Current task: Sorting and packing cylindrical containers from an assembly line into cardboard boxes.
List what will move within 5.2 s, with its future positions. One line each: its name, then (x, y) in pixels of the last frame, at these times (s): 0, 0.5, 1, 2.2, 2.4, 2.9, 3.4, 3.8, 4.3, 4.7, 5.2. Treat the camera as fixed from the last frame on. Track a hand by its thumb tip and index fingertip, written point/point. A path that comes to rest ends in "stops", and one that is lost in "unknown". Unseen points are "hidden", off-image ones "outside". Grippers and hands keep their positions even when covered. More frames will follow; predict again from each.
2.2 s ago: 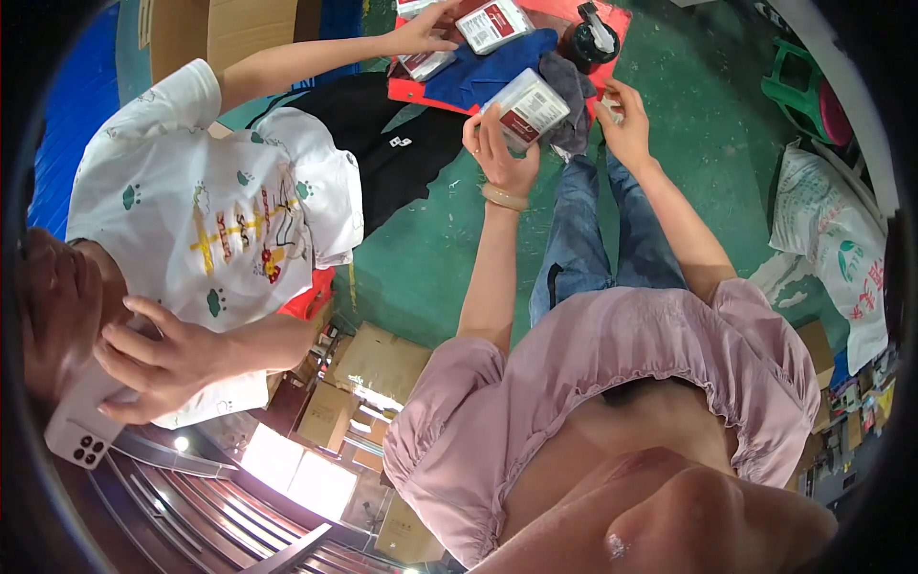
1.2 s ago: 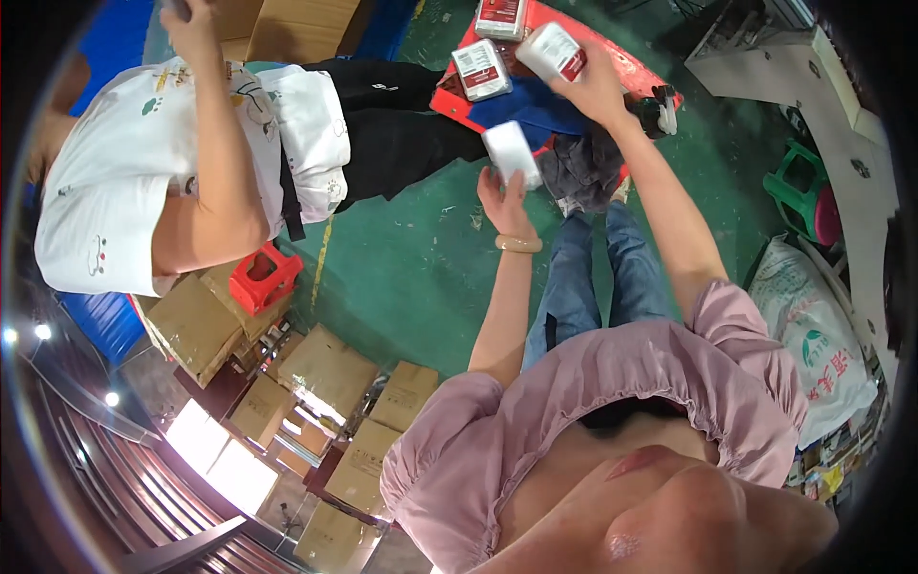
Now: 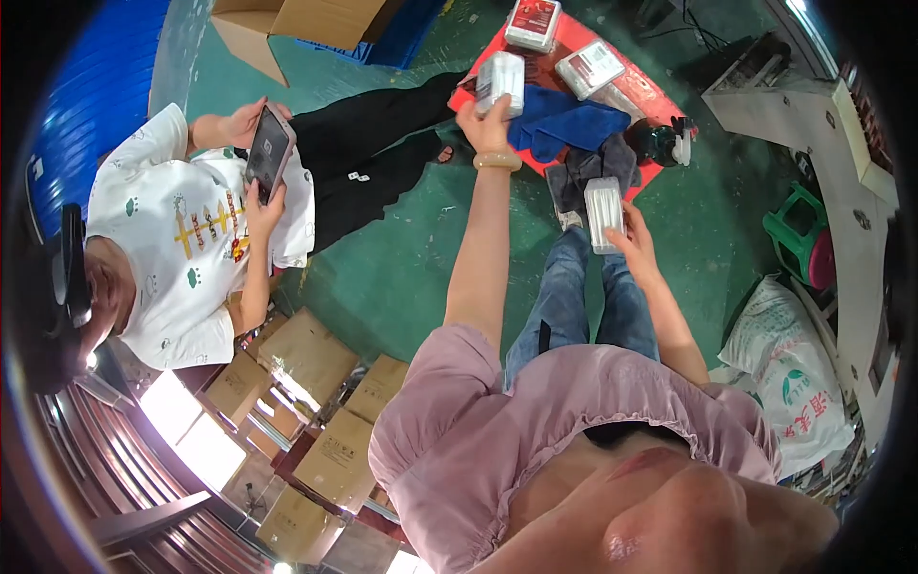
clear plastic pack with red and white label: (604, 215) (600, 221) (549, 267) (526, 243) (528, 241) (533, 236) (532, 241) (529, 238) (683, 250) hidden hidden
clear plastic pack with red and white label: (501, 83) (489, 94) (480, 140) (477, 145) (477, 145) (454, 128) (456, 123) (450, 130) (473, 160) (510, 89) (544, 47)
left hand: (501, 94)/(473, 93) (457, 128)/(490, 107) (476, 208)/(424, 173) (465, 188)/(399, 153) (462, 183)/(401, 148) (400, 151)/(443, 136) (413, 153)/(459, 141) (403, 166)/(453, 153) (416, 223)/(484, 211) (535, 62)/(613, 76) outside
right hand: (610, 232)/(618, 202) (607, 233)/(614, 206) (560, 275)/(571, 248) (539, 253)/(554, 226) (540, 252)/(555, 225) (544, 247)/(558, 223) (543, 251)/(557, 227) (571, 241)/(541, 233) (737, 278)/(660, 223) unknown

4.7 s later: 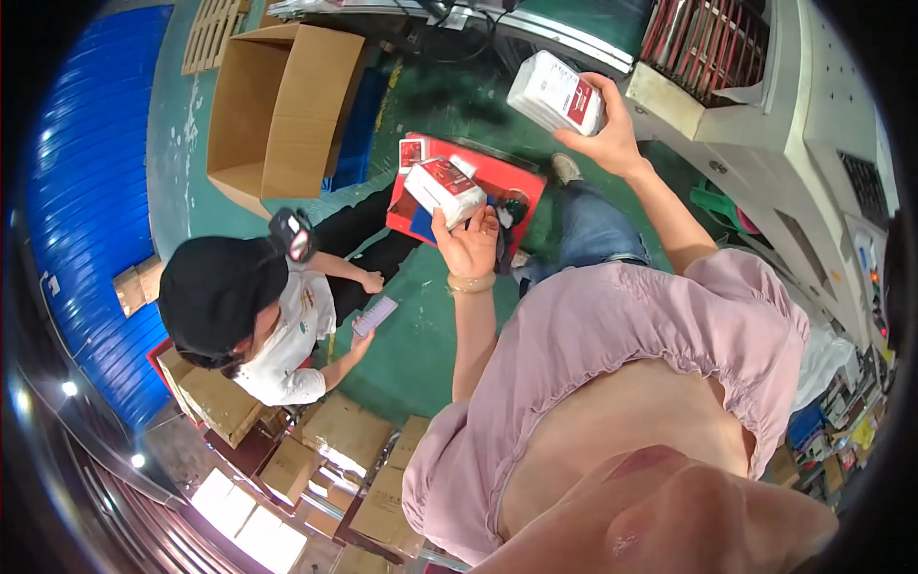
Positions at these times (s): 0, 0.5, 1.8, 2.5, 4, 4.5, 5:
clear plastic pack with red and white label: (464, 166) (464, 166) (464, 166) (472, 115) (619, 22) hidden hidden
clear plastic pack with red and white label: (556, 95) (574, 57) hidden hidden hidden hidden hidden
clear plastic pack with red and white label: (445, 191) (471, 132) (502, 125) (457, 240) (591, 191) (607, 167) (658, 49)
left hand: (434, 211)/(465, 196) (460, 168)/(480, 159) (484, 151)/(521, 124) (489, 275)/(499, 248) (567, 202)/(583, 192) (597, 165)/(608, 156) (568, 219)/(582, 211)
right hand: (565, 130)/(578, 83) (589, 90)/(611, 43) unknown

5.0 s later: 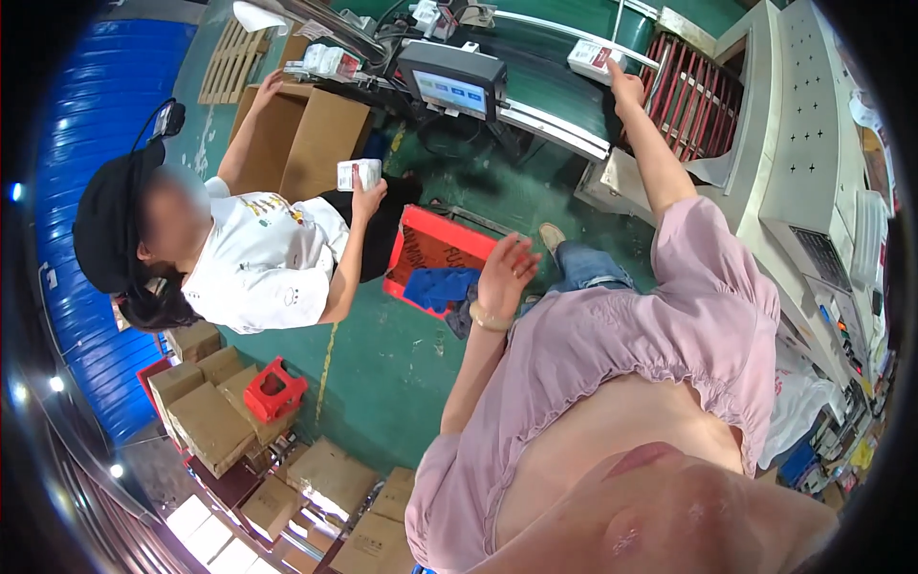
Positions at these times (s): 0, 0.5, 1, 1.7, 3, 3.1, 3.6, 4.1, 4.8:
clear plastic pack with red and white label: (594, 60) (544, 78) hidden hidden hidden hidden hidden hidden hidden
left hand: (498, 245)/(517, 237) (501, 292)/(513, 281) (502, 338)/(517, 329) (484, 341)/(497, 329) (367, 142)/(363, 137) (369, 151)/(366, 146) (401, 253)/(400, 244) (420, 307)/(420, 294) (446, 328)/(446, 315)
right hand: (606, 66)/(619, 77) (578, 192)/(591, 168) (707, 340)/(727, 344) (708, 280)/(731, 283) (485, 50)/(491, 27) (484, 51)/(491, 27) (494, 49)/(507, 24) (555, 104)/(566, 93) (546, 144)/(549, 136)

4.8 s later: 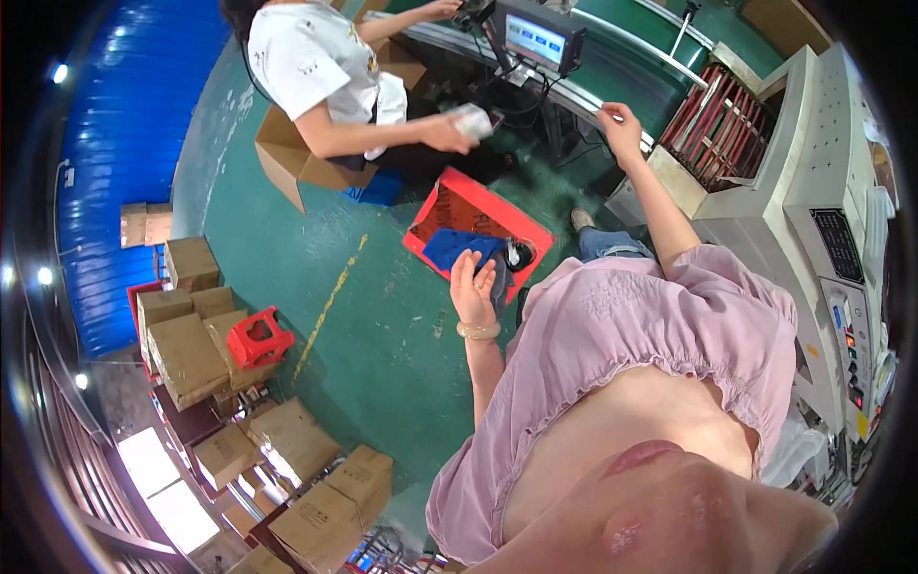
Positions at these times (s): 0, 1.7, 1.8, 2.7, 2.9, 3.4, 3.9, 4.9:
right hand: (600, 113)/(603, 108) (577, 129)/(577, 124) (576, 130)/(577, 125) (564, 15)/outside (553, 19)/outside (566, 23)/(583, 8) (579, 143)/(580, 134) (572, 165)/(572, 159)

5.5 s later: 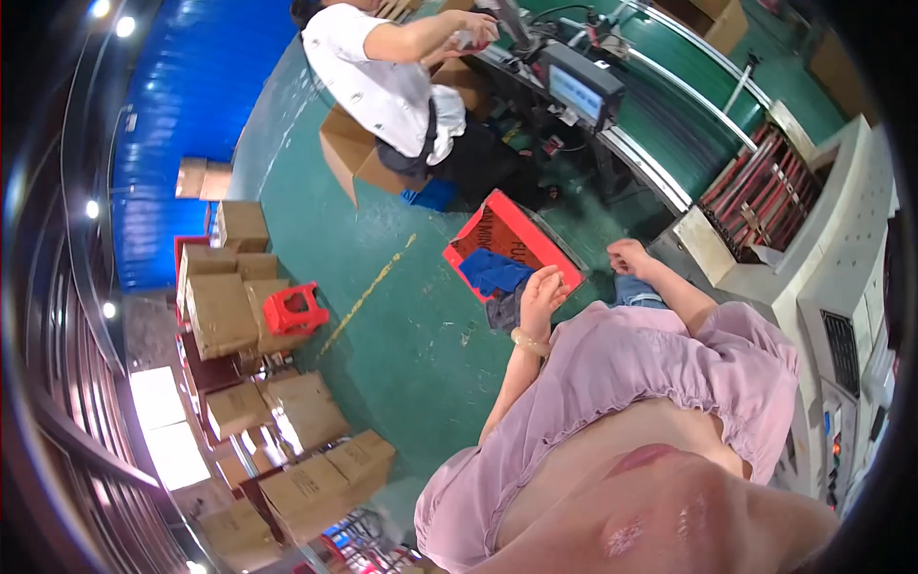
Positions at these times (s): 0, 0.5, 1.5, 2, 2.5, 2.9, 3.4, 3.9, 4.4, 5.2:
left hand: (550, 277)/(553, 268) (556, 286)/(559, 278) (538, 288)/(541, 278) (552, 264)/(555, 256) (553, 258)/(555, 251) (551, 266)/(553, 259) (549, 328)/(552, 318) (556, 351)/(558, 340) (607, 319)/(608, 309) (622, 375)/(627, 368)
right hand: (608, 250)/(610, 254) (625, 262)/(627, 269) (617, 263)/(621, 272) (615, 261)/(617, 267) (611, 257)/(614, 262) (610, 255)/(613, 262) (627, 309)/(628, 312) (631, 344)/(629, 344) (693, 315)/(704, 303) (761, 531)/(791, 498)

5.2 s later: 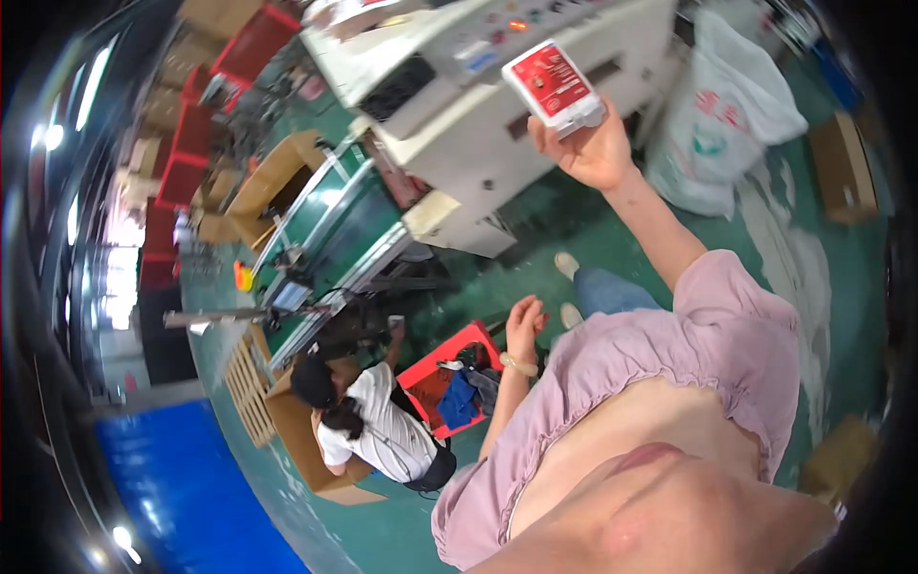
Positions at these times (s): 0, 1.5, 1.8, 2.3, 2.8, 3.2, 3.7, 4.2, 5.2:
clear plastic pack with red and white label: (554, 88) (865, 174) hidden hidden hidden hidden hidden hidden hidden
left hand: (534, 305)/(534, 298) (866, 174)/(861, 166) unknown
right hand: (613, 83)/(580, 63) (816, 230)/(816, 236) (847, 199)/(847, 206) (834, 77)/(832, 78) unknown

